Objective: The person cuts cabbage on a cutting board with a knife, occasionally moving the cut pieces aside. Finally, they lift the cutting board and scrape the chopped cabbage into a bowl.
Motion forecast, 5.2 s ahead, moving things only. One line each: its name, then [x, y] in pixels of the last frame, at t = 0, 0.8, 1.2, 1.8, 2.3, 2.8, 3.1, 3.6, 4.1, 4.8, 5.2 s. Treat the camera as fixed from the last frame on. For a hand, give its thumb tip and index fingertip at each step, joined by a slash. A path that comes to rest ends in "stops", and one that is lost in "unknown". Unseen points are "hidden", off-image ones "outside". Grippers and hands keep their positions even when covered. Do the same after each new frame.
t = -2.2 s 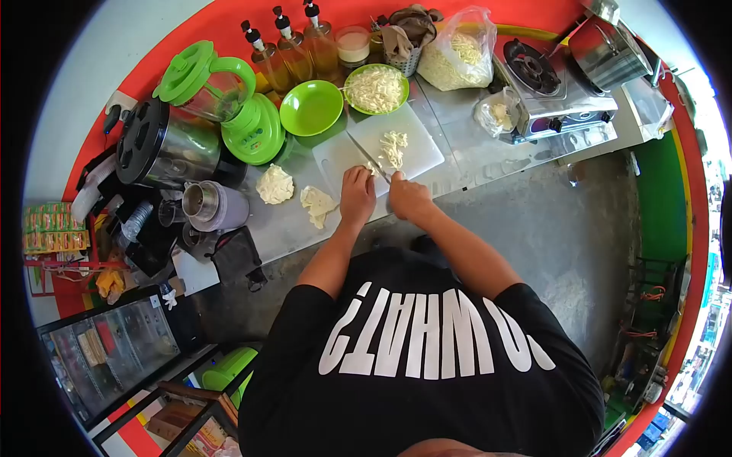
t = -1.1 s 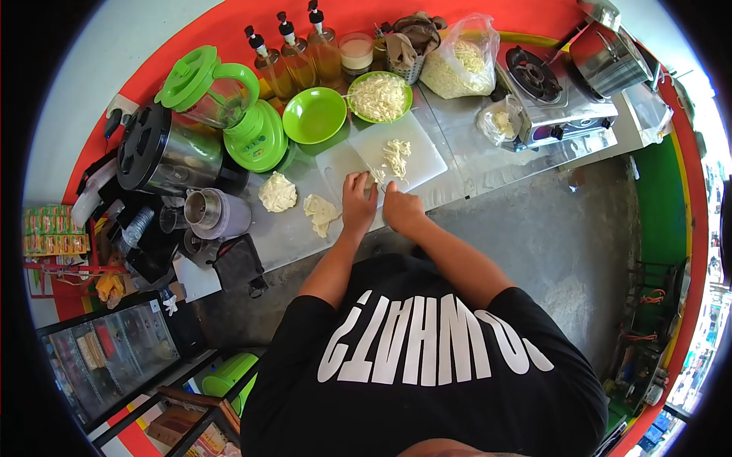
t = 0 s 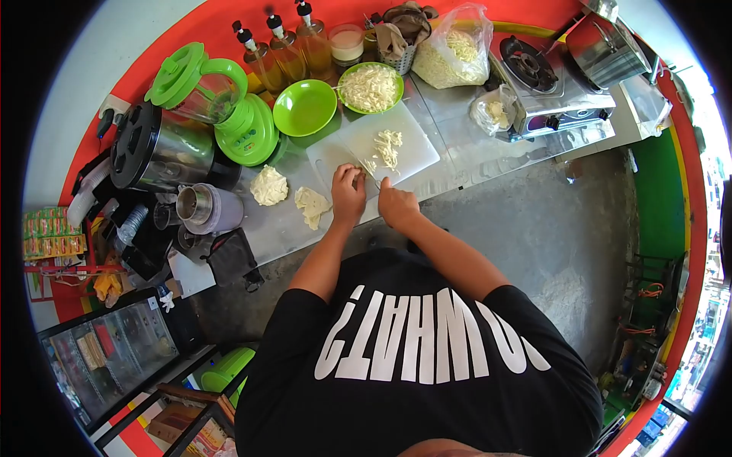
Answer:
right hand: [387, 204]/[391, 188] [398, 193]/[407, 187] [389, 198]/[399, 193] [394, 200]/[394, 192] [390, 200]/[393, 192] [388, 200]/[390, 191] [388, 202]/[392, 194] [385, 198]/[388, 190] [386, 196]/[388, 187] [383, 204]/[387, 193] [385, 203]/[387, 194]

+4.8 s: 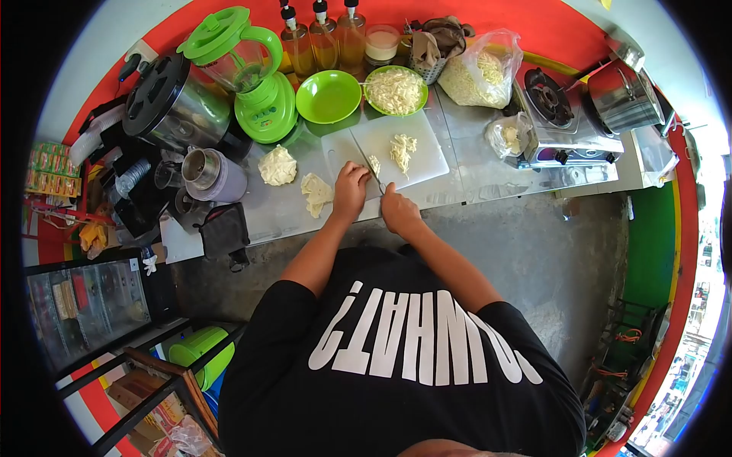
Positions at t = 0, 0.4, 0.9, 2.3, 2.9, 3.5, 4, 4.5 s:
left hand: [367, 176]/[368, 173] [368, 175]/[367, 172] [365, 176]/[364, 170] [361, 173]/[362, 173] [360, 173]/[361, 171] [360, 172]/[361, 171] [359, 177]/[359, 176] [344, 181]/[343, 179]

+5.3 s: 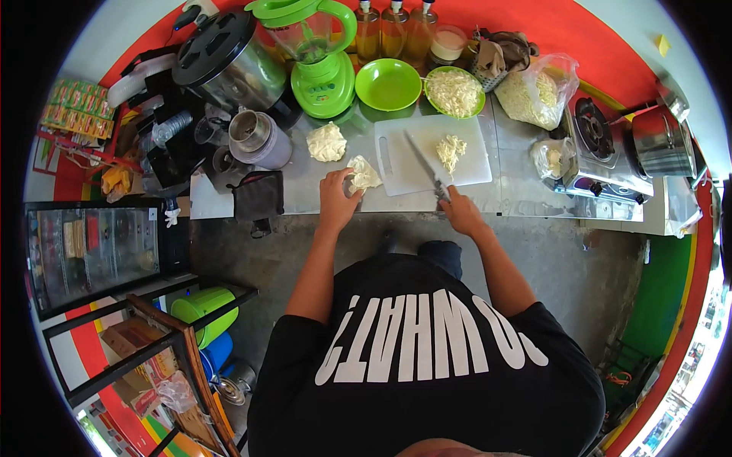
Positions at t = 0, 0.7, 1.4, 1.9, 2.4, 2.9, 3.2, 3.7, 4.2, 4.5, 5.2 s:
kitchen knife: [430, 173] [413, 174] [432, 178] [425, 177] [422, 168] [429, 168] [426, 167] [429, 171] [428, 175] [429, 179] [424, 174]
pale cabbage leaf piece: [360, 176] [351, 162] [407, 164] [410, 166] [410, 166] [412, 172] stops
left hand: [357, 192]/[354, 171] [350, 159]/[348, 151] [414, 169]/[413, 158] [410, 174]/[413, 171] [409, 174]/[414, 170] [416, 184]/[422, 173] [423, 186]/[428, 173] [421, 193]/[426, 174] [421, 193]/[421, 178] stops
right hand: [441, 202]/[449, 196] [427, 204]/[435, 197] [441, 203]/[450, 200] [436, 202]/[445, 198] [431, 194]/[439, 190] [447, 193]/[452, 185] [451, 190]/[449, 183] [455, 199]/[454, 190] [451, 194]/[450, 186] stops

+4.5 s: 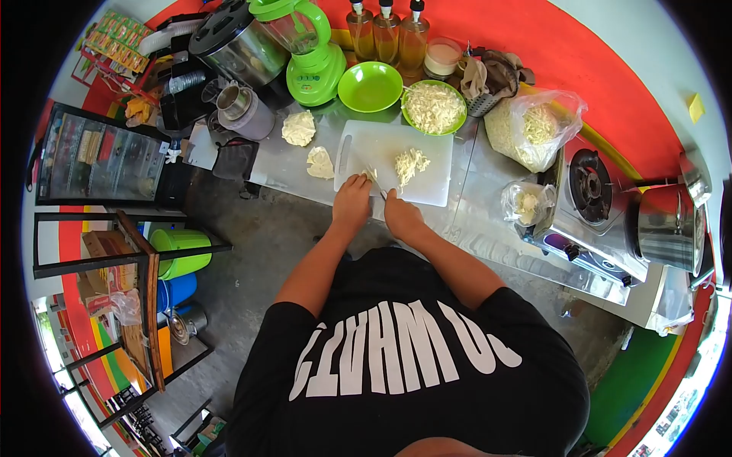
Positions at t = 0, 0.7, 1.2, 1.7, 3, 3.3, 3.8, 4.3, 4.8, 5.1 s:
kitchen knife: [376, 185] [372, 179] [371, 178] [370, 183] [372, 186] [370, 180] [390, 178] [387, 185] [381, 181] [380, 181]
left hand: [364, 196]/[369, 182] [363, 196]/[368, 184] [362, 198]/[369, 184] [361, 200]/[368, 184] [360, 200]/[366, 186] [359, 194]/[364, 183] [373, 179]/[370, 172] stops
right hand: [393, 210]/[396, 201] [389, 207]/[393, 197] [385, 205]/[388, 194] [382, 205]/[386, 194] [383, 210]/[389, 199] [387, 211]/[393, 201] [404, 209]/[415, 204] [395, 209]/[407, 207] stops

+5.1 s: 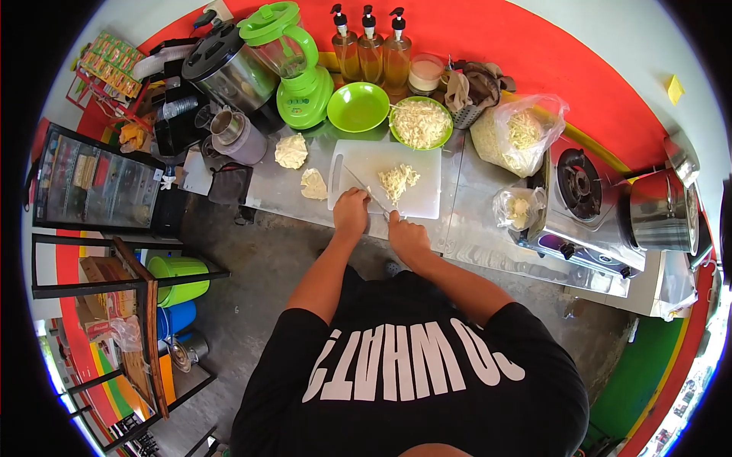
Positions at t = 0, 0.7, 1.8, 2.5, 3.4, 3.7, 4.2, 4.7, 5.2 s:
kitchen knife: [373, 199] [368, 190] [366, 192] [365, 190] [364, 186] [363, 189] [367, 193] [375, 195] [367, 198]
right hand: [391, 225]/[398, 223] [390, 216]/[391, 210] [383, 217]/[385, 210] [383, 221]/[386, 213] [380, 224]/[382, 210] [378, 222]/[383, 216] [382, 224]/[384, 215] [387, 221]/[399, 216] [386, 224]/[388, 216]

